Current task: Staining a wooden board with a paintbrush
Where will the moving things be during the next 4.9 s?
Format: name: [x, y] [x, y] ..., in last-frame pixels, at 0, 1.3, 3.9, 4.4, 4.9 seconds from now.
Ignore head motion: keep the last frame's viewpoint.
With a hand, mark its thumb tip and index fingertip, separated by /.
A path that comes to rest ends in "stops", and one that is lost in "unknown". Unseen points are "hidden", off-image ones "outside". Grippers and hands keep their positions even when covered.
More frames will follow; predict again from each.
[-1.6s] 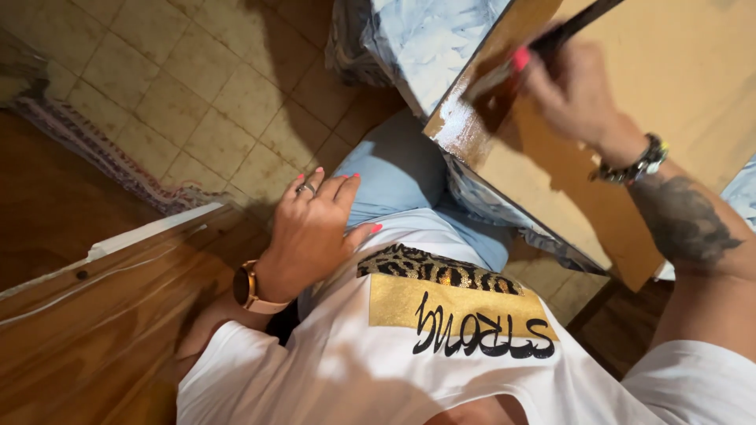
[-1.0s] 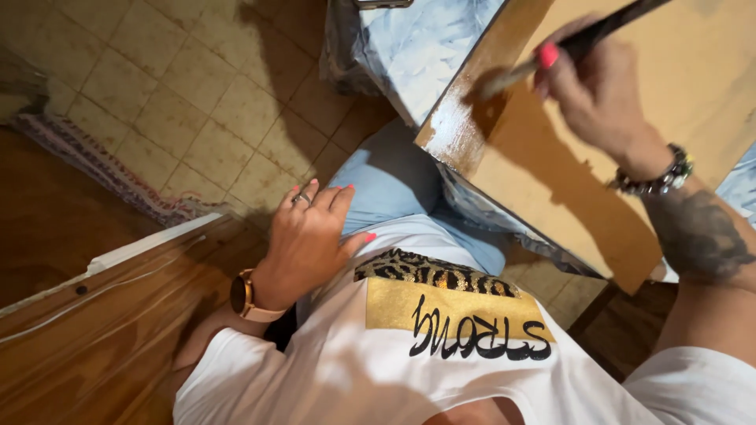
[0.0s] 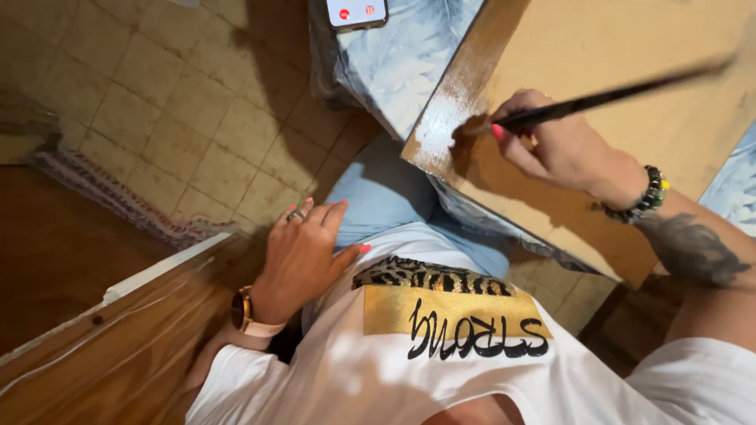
long black-handled paintbrush: [585, 103] [581, 49] hidden hidden hidden
left hand: [365, 248]/[343, 201] [384, 220]/[376, 169] [459, 50]/[495, 8] stops
right hand: [500, 118]/[500, 119] [511, 88]/[511, 88] unknown

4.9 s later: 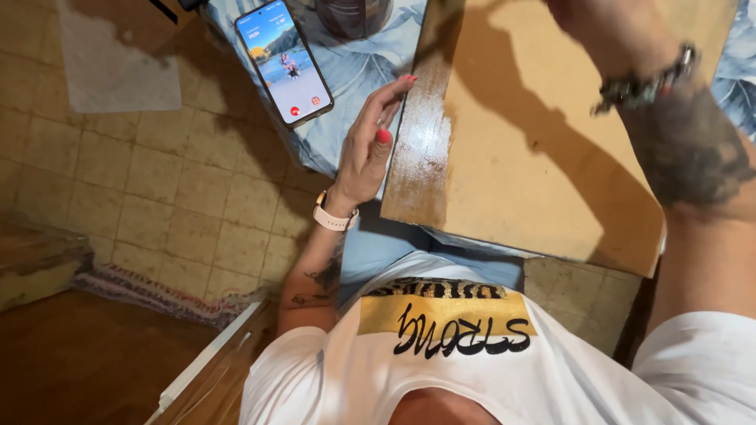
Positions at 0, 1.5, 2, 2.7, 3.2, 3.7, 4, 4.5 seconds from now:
long black-handled paintbrush: hidden [516, 20] outside outside outside outside outside outside
right hand: [493, 3]/[491, 18] [480, 52]/[482, 63] outside/[507, 16] outside/[488, 3] outside outside outside outside

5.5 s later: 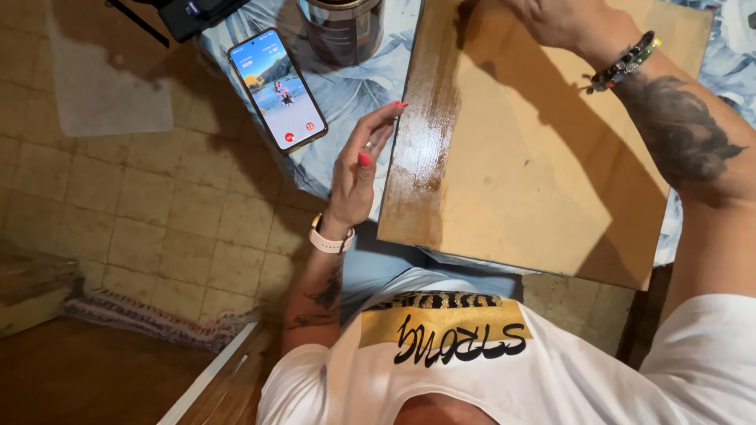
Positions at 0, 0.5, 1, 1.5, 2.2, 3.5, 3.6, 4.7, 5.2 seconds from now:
long black-handled paintbrush: [508, 79] [522, 129] [497, 7] [504, 12] [494, 7] [520, 122] [524, 138] [513, 159] [490, 90]
left hand: [362, 161]/[394, 106] [359, 157]/[394, 106] [361, 159]/[392, 110] [362, 158]/[393, 110] [361, 157]/[395, 111] [358, 155]/[392, 110] [357, 157]/[391, 109] [349, 162]/[388, 113] [345, 167]/[384, 117]

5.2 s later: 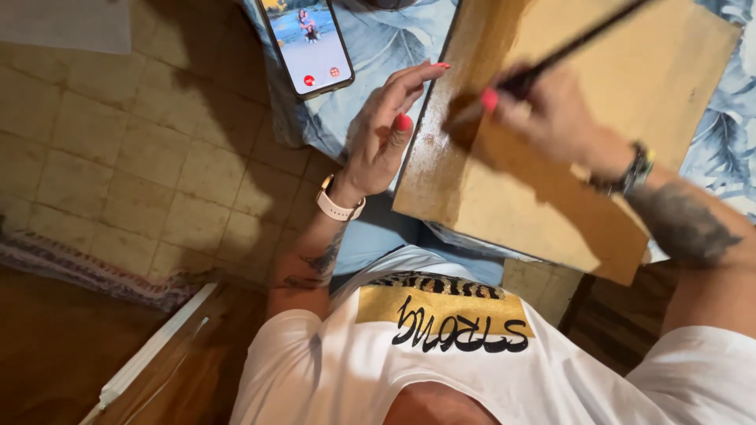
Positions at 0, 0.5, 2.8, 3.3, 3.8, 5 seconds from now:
long black-handled paintbrush: [549, 61] hidden hidden hidden hidden [547, 156]
left hand: [403, 121]/[440, 71] [404, 124]/[442, 73] [419, 107]/[454, 71] [419, 109]/[451, 77] [413, 105]/[447, 71] [414, 116]/[442, 84]

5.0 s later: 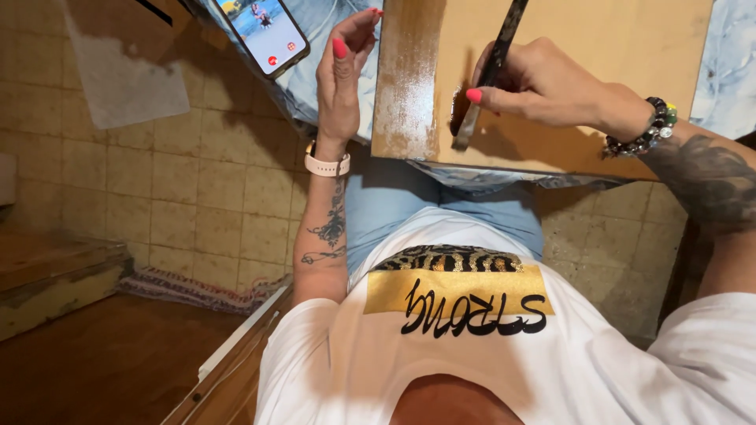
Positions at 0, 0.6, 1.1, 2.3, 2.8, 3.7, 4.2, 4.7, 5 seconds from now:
long black-handled paintbrush: [499, 53] [502, 13] outside outside outside [578, 26] [527, 19] [545, 73] [522, 81]
left hand: [340, 49]/[370, 17] [338, 46]/[369, 16] [336, 47]/[366, 15] [339, 44]/[371, 16] [347, 41]/[375, 17] [346, 38]/[376, 15] [352, 45]/[376, 19] [351, 54]/[368, 26] [352, 54]/[373, 40]
right hand: [473, 92]/[482, 94] [479, 31]/[488, 41] outside/[505, 18] outside [488, 6]/[492, 4] [490, 94]/[494, 85] [492, 50]/[498, 58] [490, 98]/[491, 97] [490, 102]/[492, 102]

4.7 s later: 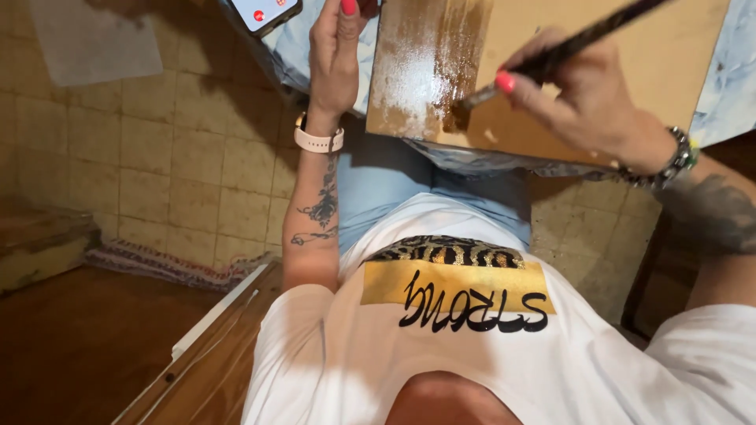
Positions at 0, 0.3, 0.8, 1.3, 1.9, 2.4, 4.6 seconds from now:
long black-handled paintbrush: [565, 50] [537, 57] [516, 55] [522, 44] [522, 47] [596, 106] [581, 132]
left hand: [350, 10]/outside [351, 10]/outside [356, 9]/outside [353, 10]/outside [357, 7]/outside [361, 7]/outside [363, 24]/[378, 10]
right hand: [502, 74]/[502, 73] [501, 79]/[502, 79] [490, 83]/[495, 85] [490, 70]/[494, 74] [488, 75]/[493, 80] [492, 119]/[507, 118] [496, 137]/[501, 131]

